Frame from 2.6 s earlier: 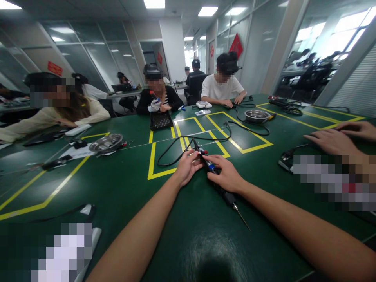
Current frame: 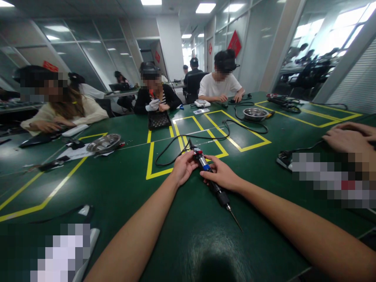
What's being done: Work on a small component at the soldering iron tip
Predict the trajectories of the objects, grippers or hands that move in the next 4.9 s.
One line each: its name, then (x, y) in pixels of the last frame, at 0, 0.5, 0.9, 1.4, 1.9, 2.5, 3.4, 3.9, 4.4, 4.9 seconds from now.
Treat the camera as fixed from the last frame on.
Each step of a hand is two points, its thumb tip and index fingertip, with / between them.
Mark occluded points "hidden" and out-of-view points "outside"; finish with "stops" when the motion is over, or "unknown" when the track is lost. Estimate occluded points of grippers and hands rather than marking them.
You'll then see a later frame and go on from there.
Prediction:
black corded electric screwdriver: (213, 181) (212, 181) (212, 181) (213, 182) (213, 182) (214, 181) (233, 155) (232, 157) (227, 163) (218, 176)
left hand: (194, 152)/(197, 151) (194, 152)/(197, 151) (192, 151)/(197, 151) (194, 152)/(197, 151) (194, 151)/(198, 152) (195, 150)/(198, 152) (196, 155)/(192, 152) (196, 155)/(193, 152) (190, 153)/(187, 151) (191, 151)/(191, 148)
right hand: (201, 174)/(202, 157) (201, 176)/(203, 158) (201, 176)/(203, 158) (201, 176)/(204, 158) (201, 176)/(203, 158) (203, 179)/(198, 158) (227, 148)/(226, 143) (226, 149)/(227, 143) (218, 157)/(216, 144) (210, 173)/(202, 155)

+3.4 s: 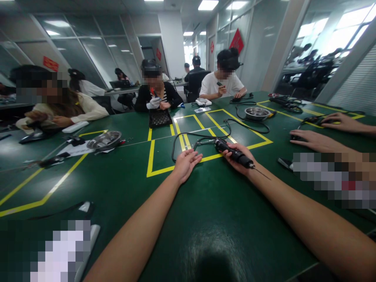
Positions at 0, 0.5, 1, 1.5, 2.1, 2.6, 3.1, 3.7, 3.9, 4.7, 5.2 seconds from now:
black corded electric screwdriver: (234, 154) (233, 156) (228, 162) (219, 174) (218, 179) (218, 179) (218, 180) (217, 179) (218, 179) (223, 166) (220, 177)
left hand: (197, 153)/(193, 151) (197, 153)/(194, 151) (191, 152)/(188, 150) (192, 149)/(192, 146) (198, 151)/(198, 149) (196, 150)/(195, 152) (196, 149)/(199, 151) (197, 150)/(198, 151) (197, 149)/(198, 151) (198, 153)/(196, 150) (200, 151)/(198, 144)
right hand: (228, 147)/(227, 142) (227, 148)/(228, 142) (219, 156)/(217, 143) (211, 172)/(203, 153) (210, 175)/(200, 156) (210, 175)/(202, 155) (209, 175)/(200, 156) (207, 176)/(199, 155) (206, 176)/(200, 155) (215, 162)/(213, 146) (210, 175)/(201, 155)

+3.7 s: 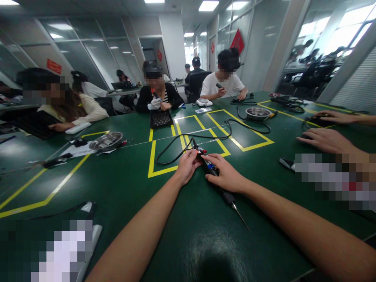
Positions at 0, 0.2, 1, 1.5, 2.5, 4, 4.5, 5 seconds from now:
black corded electric screwdriver: (218, 179) (219, 180) (224, 167) (221, 178) (220, 178) (217, 180) (233, 158) (222, 168)
left hand: (198, 150)/(199, 152) (198, 150)/(199, 151) (199, 153)/(197, 150) (201, 151)/(199, 145) (197, 148)/(194, 150) (198, 149)/(199, 152) (199, 153)/(197, 150) (185, 154)/(184, 150)
right hand: (208, 176)/(201, 155) (208, 176)/(202, 156) (216, 162)/(214, 146) (211, 175)/(202, 155) (211, 174)/(202, 155) (206, 178)/(200, 156) (227, 150)/(225, 140) (215, 162)/(211, 147)

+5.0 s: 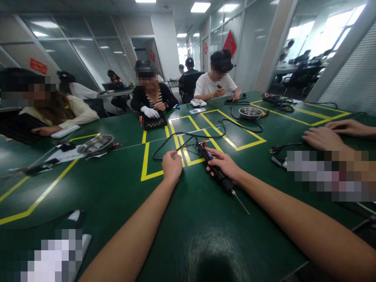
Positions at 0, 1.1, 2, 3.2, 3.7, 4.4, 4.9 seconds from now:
black corded electric screwdriver: (216, 169) (210, 182) (208, 182) (210, 187) (210, 186) (209, 187) (207, 184)
left hand: (179, 156)/(178, 152) (189, 150)/(188, 151) (191, 152)/(192, 152) (197, 154)/(196, 155) (196, 154)/(197, 155) (197, 155)/(196, 156) (193, 152)/(193, 153)
right hand: (208, 164)/(205, 148) (202, 177)/(194, 158) (198, 176)/(197, 154) (195, 167)/(200, 157) (196, 167)/(200, 160) (196, 168)/(200, 158) (198, 178)/(195, 159)

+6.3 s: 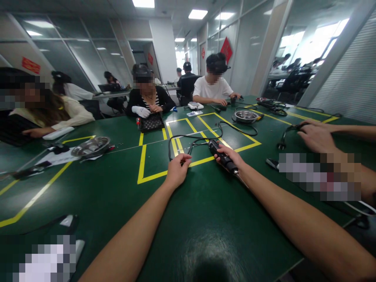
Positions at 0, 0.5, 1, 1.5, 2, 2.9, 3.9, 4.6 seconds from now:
black corded electric screwdriver: (224, 158) (212, 172) (212, 182) stops
left hand: (192, 161)/(193, 158) (183, 156)/(182, 152) (190, 155)/(191, 148) (190, 156)/(189, 153) (188, 155)/(188, 153) (189, 156)/(189, 157) (189, 155)/(188, 156) (189, 155)/(193, 155)
right hand: (218, 150)/(219, 144) (203, 169)/(201, 152) (200, 177)/(192, 159) (202, 176)/(193, 159) (202, 177)/(193, 159) (202, 177)/(194, 159) (201, 177)/(192, 159) (200, 171)/(195, 157)

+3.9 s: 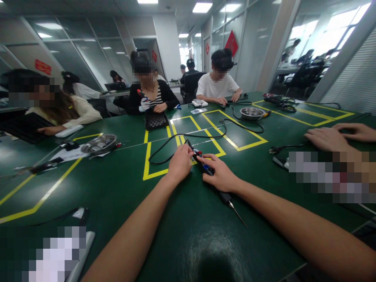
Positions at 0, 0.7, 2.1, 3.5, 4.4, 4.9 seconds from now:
right hand: (205, 175)/(196, 156) (204, 168)/(199, 154) (216, 156)/(216, 171) (206, 161)/(202, 155) (200, 175)/(196, 156) (201, 171)/(198, 152)

